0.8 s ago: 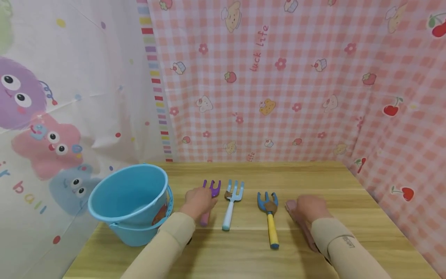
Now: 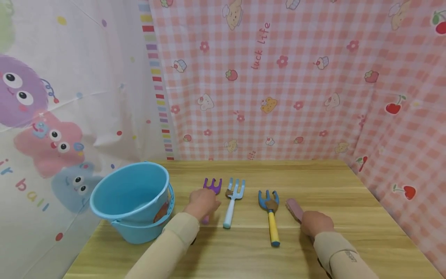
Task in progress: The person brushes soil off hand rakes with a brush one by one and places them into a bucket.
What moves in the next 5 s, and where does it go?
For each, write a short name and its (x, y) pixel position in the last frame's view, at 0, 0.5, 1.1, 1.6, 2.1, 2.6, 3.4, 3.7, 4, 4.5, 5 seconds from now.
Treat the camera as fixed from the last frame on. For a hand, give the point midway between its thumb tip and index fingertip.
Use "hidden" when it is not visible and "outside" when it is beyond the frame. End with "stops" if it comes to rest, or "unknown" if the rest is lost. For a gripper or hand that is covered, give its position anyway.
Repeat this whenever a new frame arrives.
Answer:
pink brush: (300, 215) (300, 209) (299, 202) (295, 196) (293, 196) (289, 196) (282, 197) (281, 195) (281, 194) (275, 195) (271, 194)
left hand: (214, 202) (214, 205) (221, 202) (233, 205) (235, 204) (231, 203) (228, 202) unknown

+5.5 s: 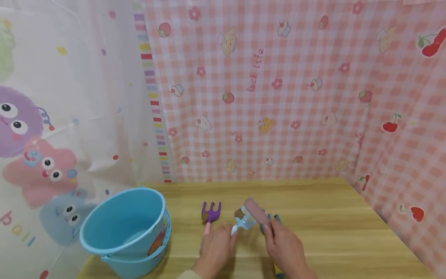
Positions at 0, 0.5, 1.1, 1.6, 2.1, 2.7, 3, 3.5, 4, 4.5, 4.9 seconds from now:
light blue hand rake: (237, 226) (235, 230) (233, 234) (232, 233) (232, 235) (232, 236) (233, 238) (233, 233) stops
pink brush: (264, 220) (259, 225) (258, 236) (255, 235) (256, 233) (256, 235) (262, 232) (256, 233) (257, 233) (260, 231) (255, 233)
left hand: (232, 229) (231, 233) (229, 237) (228, 237) (227, 238) (227, 239) (227, 241) (227, 236) stops
right hand: (263, 225) (259, 231) (259, 239) (256, 238) (259, 235) (256, 239) (260, 237) (256, 236) (258, 237) (260, 234) (254, 236)

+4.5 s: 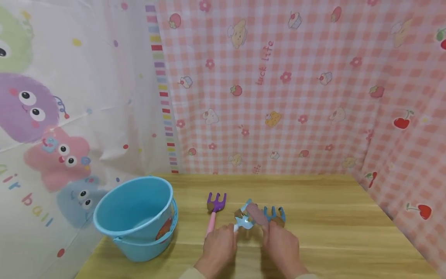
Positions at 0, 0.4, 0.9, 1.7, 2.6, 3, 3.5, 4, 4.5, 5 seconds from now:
right hand: (264, 226) (259, 228) (261, 226) (257, 226) (260, 224) (255, 227) (259, 225) stops

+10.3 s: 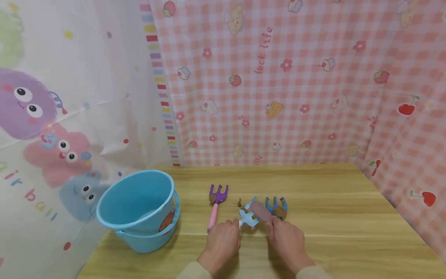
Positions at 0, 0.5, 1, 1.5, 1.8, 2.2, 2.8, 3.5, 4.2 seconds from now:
pink brush: (269, 219) (262, 219) (264, 219) (264, 212) (260, 217) (268, 215) (262, 214) (264, 215) (270, 208)
right hand: (266, 220) (259, 220) (262, 220) (262, 215) (258, 216) (265, 216) (263, 214) (263, 216) (268, 208)

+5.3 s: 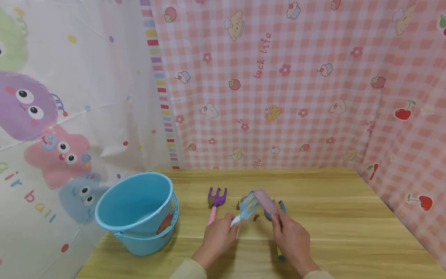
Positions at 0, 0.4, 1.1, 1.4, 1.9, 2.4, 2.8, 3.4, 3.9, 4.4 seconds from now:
light blue hand rake: (238, 218) (238, 217) (238, 218) (239, 217) (239, 214) (235, 214) (233, 212) (229, 211) (230, 215) (234, 217)
pink brush: (272, 211) (272, 212) (270, 216) (270, 216) (267, 213) (264, 208) (264, 204) (264, 206) (269, 211) (272, 212)
left hand: (235, 217) (236, 218) (234, 217) (235, 217) (236, 216) (233, 216) (230, 215) (221, 217) (223, 221) (228, 221)
right hand: (270, 210) (269, 212) (268, 217) (268, 217) (265, 211) (262, 206) (261, 204) (261, 206) (265, 211) (269, 210)

